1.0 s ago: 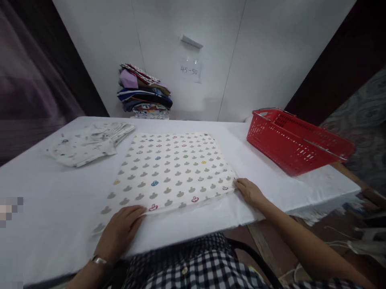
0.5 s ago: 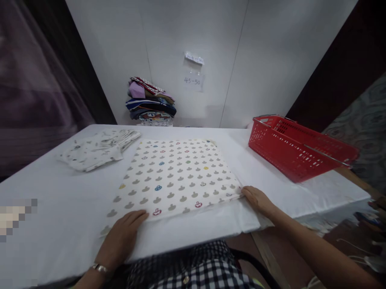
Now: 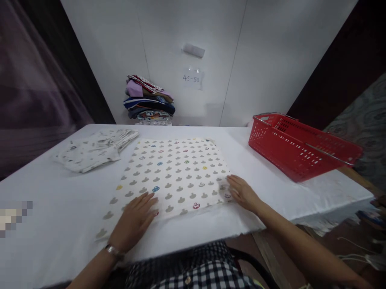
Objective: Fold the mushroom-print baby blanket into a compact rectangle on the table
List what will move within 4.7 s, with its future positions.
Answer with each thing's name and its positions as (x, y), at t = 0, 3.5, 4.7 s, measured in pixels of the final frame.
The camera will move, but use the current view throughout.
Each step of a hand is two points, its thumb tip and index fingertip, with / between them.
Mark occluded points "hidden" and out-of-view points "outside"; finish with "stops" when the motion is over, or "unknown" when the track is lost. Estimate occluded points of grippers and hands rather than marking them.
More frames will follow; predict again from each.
left hand: (154, 215)/(156, 202) (209, 181)/(211, 176) (149, 153)/(144, 148)
right hand: (232, 192)/(227, 182) (202, 145)/(205, 139) (208, 151)/(209, 145)

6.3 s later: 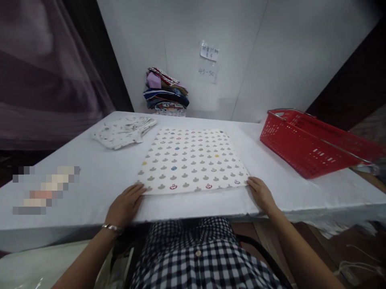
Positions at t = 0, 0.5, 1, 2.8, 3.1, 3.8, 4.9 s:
left hand: (142, 197)/(146, 190) (131, 201)/(140, 191) (132, 193)/(132, 188) (159, 130)/(158, 132) (161, 127)/(158, 131) (162, 128)/(158, 132) unknown
right hand: (250, 185)/(246, 182) (239, 191)/(234, 184) (233, 192)/(230, 182) unknown

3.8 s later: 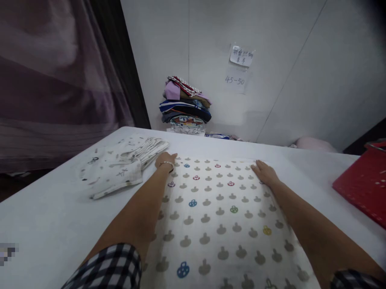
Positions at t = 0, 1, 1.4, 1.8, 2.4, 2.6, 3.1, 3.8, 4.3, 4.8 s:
mushroom-print baby blanket: (216, 213) (216, 213) (216, 213) (216, 213) (219, 217) (218, 215) (224, 218) (233, 236) (226, 230) (226, 234)
right hand: (253, 166)/(256, 162) (275, 228)/(273, 208) (285, 263)/(282, 234) outside/(305, 263) outside/(349, 283) outside outside/(320, 285) outside outside outside

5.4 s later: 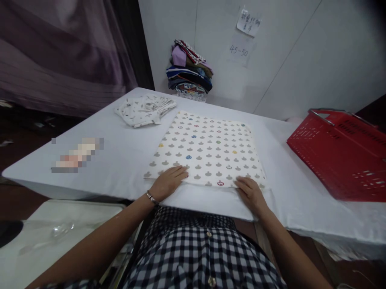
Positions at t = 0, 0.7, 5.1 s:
right hand: (239, 189)/(234, 183) (240, 190)/(233, 186) (214, 121)/(213, 122)

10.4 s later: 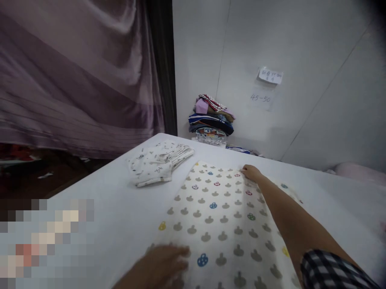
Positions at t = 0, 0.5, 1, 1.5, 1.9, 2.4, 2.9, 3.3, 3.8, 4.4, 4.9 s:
left hand: (175, 276)/(185, 258) (210, 166)/(212, 165) (208, 169)/(210, 170) (206, 168)/(207, 170) (206, 164)/(206, 165) (215, 160)/(209, 166) (215, 170)/(213, 171) (216, 166)/(214, 168) (213, 160)/(209, 164) (204, 161)/(204, 160) (202, 162)/(204, 158)

